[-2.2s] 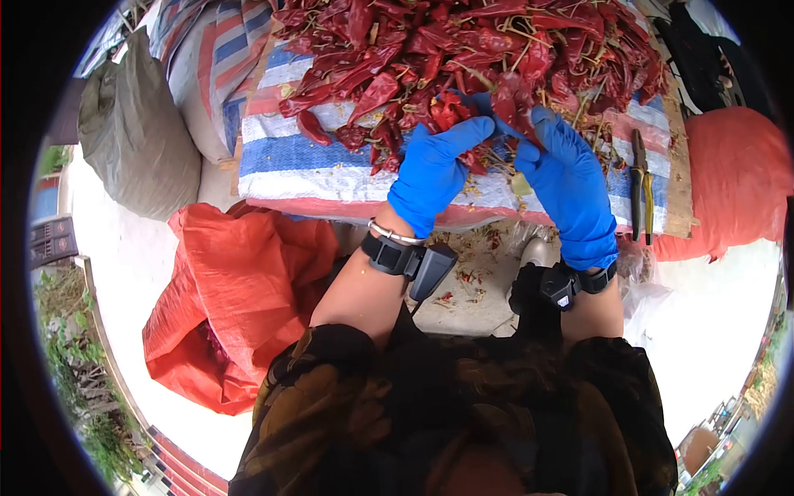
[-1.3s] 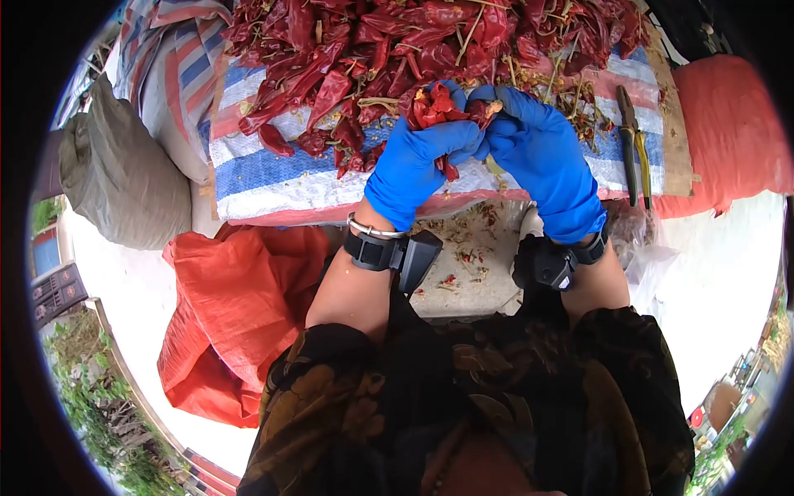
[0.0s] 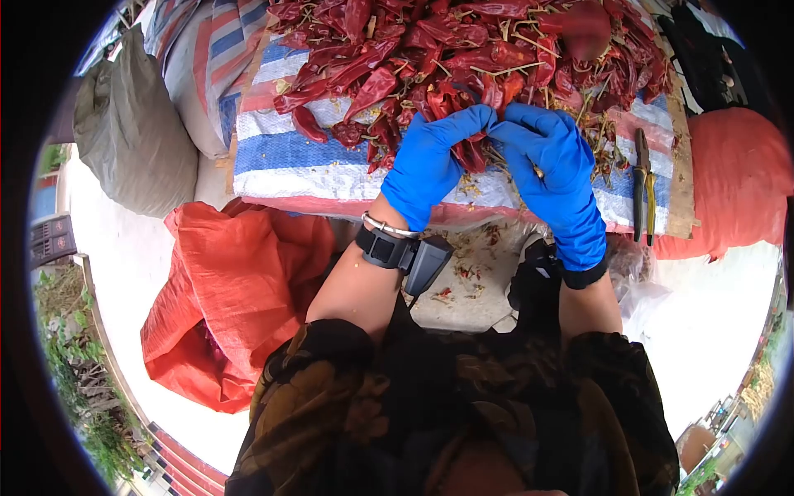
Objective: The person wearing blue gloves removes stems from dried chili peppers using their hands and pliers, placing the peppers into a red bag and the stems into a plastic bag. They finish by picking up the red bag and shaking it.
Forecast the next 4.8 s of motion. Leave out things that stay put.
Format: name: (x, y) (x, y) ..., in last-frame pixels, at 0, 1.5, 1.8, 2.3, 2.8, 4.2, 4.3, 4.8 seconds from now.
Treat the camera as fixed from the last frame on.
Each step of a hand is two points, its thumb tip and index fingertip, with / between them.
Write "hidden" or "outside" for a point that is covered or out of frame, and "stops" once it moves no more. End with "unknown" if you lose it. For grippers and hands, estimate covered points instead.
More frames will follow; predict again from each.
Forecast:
handful of dried red chili peppers: (447, 107) (444, 109) (442, 105) (476, 126) (462, 122) (417, 94) stops
left hand: (472, 118)/(484, 104) (490, 119)/(478, 95) (486, 120)/(477, 95) (515, 154)/(496, 114) (504, 141)/(487, 112) (452, 102)/(452, 74) stops
right hand: (517, 148)/(496, 122) (495, 138)/(516, 136) (512, 132)/(520, 125) (525, 121)/(526, 114) (542, 119)/(531, 118) (523, 101)/(511, 49) (518, 102)/(505, 52) (512, 108)/(512, 78)

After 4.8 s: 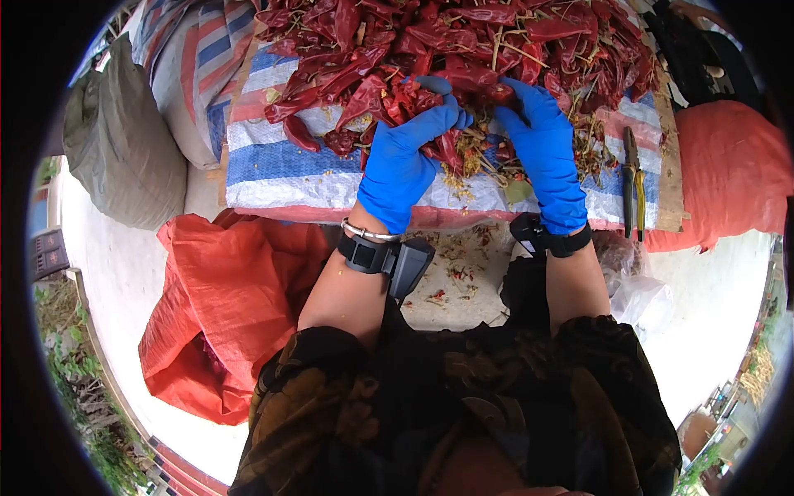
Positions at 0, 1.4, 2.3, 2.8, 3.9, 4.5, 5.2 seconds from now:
yellow-and-black pliers: (633, 176) (633, 176) (671, 167) (593, 246) (526, 257) (531, 270) (526, 270)
handful of dried red chili peppers: (411, 105) (447, 150) (428, 148) (415, 157) stops
left hand: (444, 114)/(442, 86) (486, 161)/(474, 130) (440, 136)/(450, 124) (426, 145)/(447, 133) (447, 165)/(456, 146) (441, 162)/(445, 143) (455, 166)/(450, 144)
right hand: (502, 112)/(501, 82) (555, 190)/(553, 150) (671, 190)/(669, 181) (604, 290)/(563, 277) (528, 292)/(509, 275) (550, 304)/(517, 306) (550, 284)/(518, 309)

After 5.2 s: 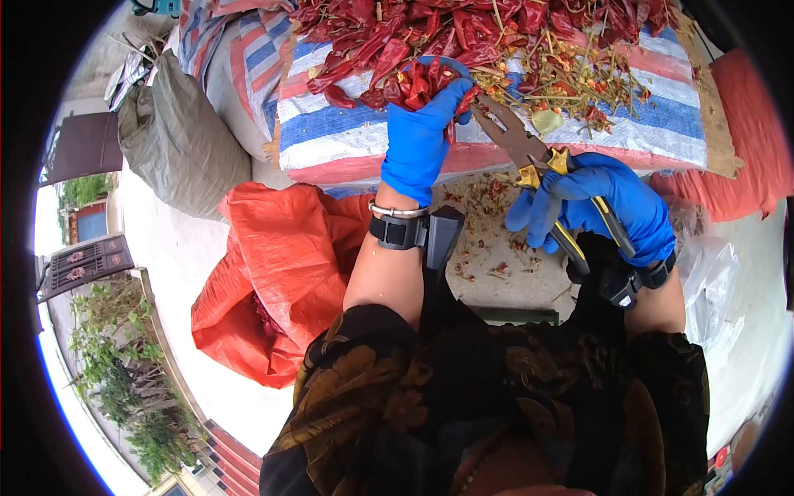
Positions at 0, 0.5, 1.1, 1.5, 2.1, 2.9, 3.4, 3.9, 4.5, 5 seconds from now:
yellow-and-black pliers: (543, 167) (539, 170) (527, 165) (533, 167) (540, 165) (533, 163) (524, 165) (521, 156) (526, 167) (537, 178)
handful of dried red chili peppers: (426, 84) (428, 95) (411, 84) (420, 84) (416, 88) (418, 90) (415, 96) (401, 88) (410, 86) (419, 87)
left hand: (461, 85)/(453, 68) (467, 90)/(460, 77) (422, 77)/(430, 61) (445, 84)/(447, 68) (452, 93)/(443, 66) (460, 88)/(454, 73) (455, 91)/(448, 69) (442, 81)/(432, 70) (452, 95)/(453, 84) (460, 98)/(459, 79)
right hand: (571, 178)/(546, 217) (559, 154)/(574, 213) (549, 165)/(544, 222) (561, 162)/(550, 225) (575, 158)/(563, 225) (563, 147)/(546, 209) (552, 155)/(557, 216) (552, 155)/(555, 217) (552, 163)/(549, 227) (566, 185)/(557, 237)

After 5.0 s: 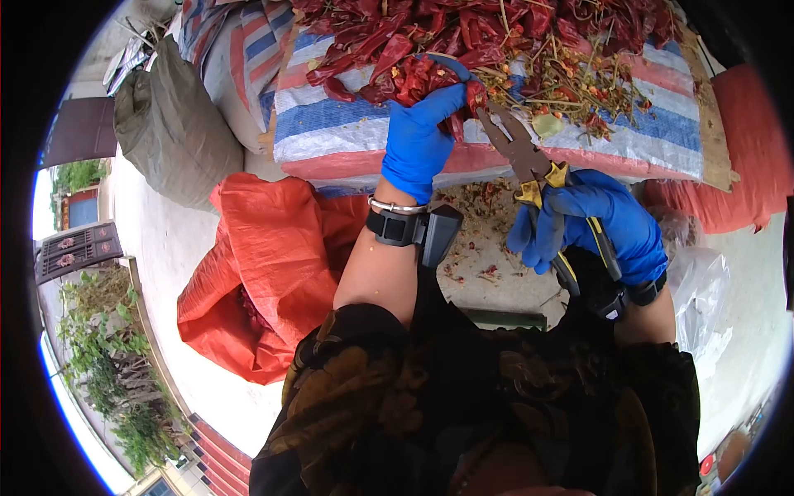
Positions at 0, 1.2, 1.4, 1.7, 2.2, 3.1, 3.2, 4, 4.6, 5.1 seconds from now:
yellow-and-black pliers: (541, 181) (533, 181) (528, 177) (520, 185) (537, 175) (528, 181) (530, 175) (603, 120) (670, 101) (670, 110)
handful of dried red chili peppers: (423, 83) (416, 96) (413, 90) (404, 80) (417, 88) (416, 99) (413, 90) (407, 79) stops
left hand: (464, 97)/(464, 78) (461, 108)/(459, 88) (454, 100)/(452, 82) (440, 83)/(434, 70) (457, 91)/(457, 76) (464, 112)/(460, 95) (450, 96)/(450, 82) (434, 82)/(424, 63) (431, 70)/(435, 59) (430, 69)/(429, 70)
right hand: (568, 190)/(556, 241) (563, 164)/(569, 225) (557, 167)/(568, 228) (526, 195)/(524, 244) (566, 160)/(556, 234) (552, 169)/(565, 222) (553, 164)/(565, 224) (604, 133)/(587, 139) (660, 109)/(675, 112) (504, 77)/(481, 34)

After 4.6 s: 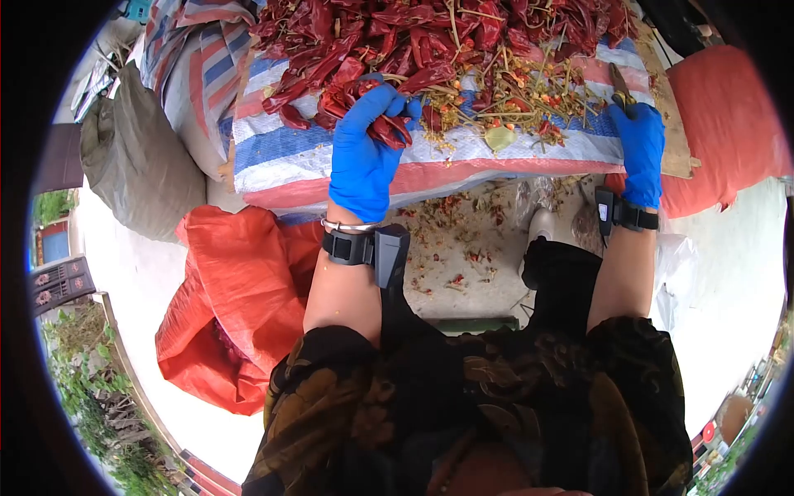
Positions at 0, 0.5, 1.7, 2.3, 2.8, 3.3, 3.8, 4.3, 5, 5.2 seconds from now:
handful of dried red chili peppers: (360, 105) (357, 110) (429, 117) (417, 119) (337, 115) (311, 126) (363, 112) (434, 118) (402, 117) (363, 112)
long tan chili stem: hidden hidden (398, 87) (398, 87) (398, 87) (397, 88) (396, 96) (488, 141) (529, 110) hidden
left hand: (381, 96)/(386, 84) (380, 94)/(380, 95) (473, 134)/(448, 99) (462, 127)/(442, 109) (353, 98)/(353, 89) (319, 108)/(319, 100) (404, 109)/(399, 92) (463, 133)/(459, 101) (422, 111)/(434, 109) (375, 96)/(386, 96)
right hand: (615, 108)/(630, 109) (454, 94)/(431, 54) (476, 105)/(476, 93) (497, 92)/(472, 95) (530, 74)/(525, 41) (430, 101)/(417, 76) (420, 127)/(421, 99) (474, 116)/(467, 106) (563, 74)/(536, 66) (563, 72)/(570, 61)

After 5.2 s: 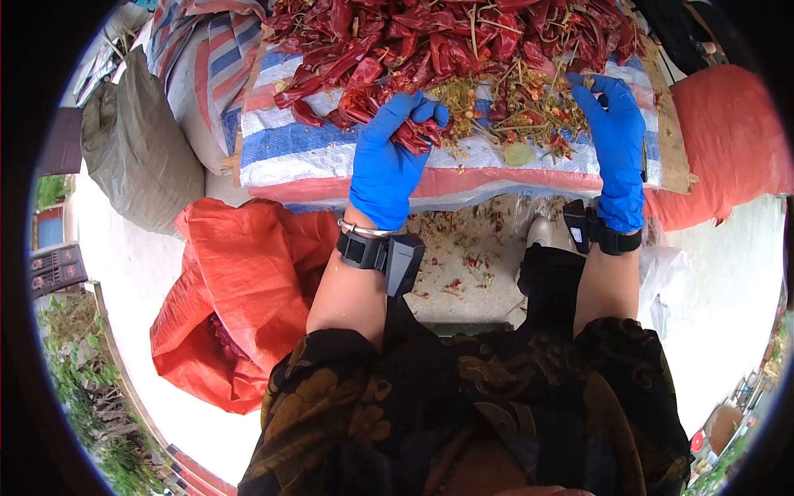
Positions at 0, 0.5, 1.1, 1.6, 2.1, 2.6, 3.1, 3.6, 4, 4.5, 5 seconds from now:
handful of dried red chili peppers: (387, 114) (372, 109) (388, 113) (404, 106) (376, 100) (364, 112) (372, 108) (431, 115) (447, 125) (441, 126) (438, 131)
left hand: (400, 99)/(410, 100) (391, 97)/(394, 97) (430, 120)/(404, 88) (428, 104)/(428, 83) (388, 92)/(391, 72) (378, 100)/(382, 85) (390, 105)/(394, 80) (466, 135)/(448, 90) (491, 146)/(470, 109) (483, 143)/(469, 114) (479, 152)/(462, 116)
right hand: (578, 88)/(584, 78) (441, 105)/(432, 79) (465, 99)/(461, 92) (495, 85)/(486, 61) (468, 78)/(461, 64) (473, 92)/(446, 57) (493, 62)/(482, 45) (481, 101)/(471, 81) (503, 100)/(492, 97) (510, 95)/(498, 83) (516, 98)/(486, 102)

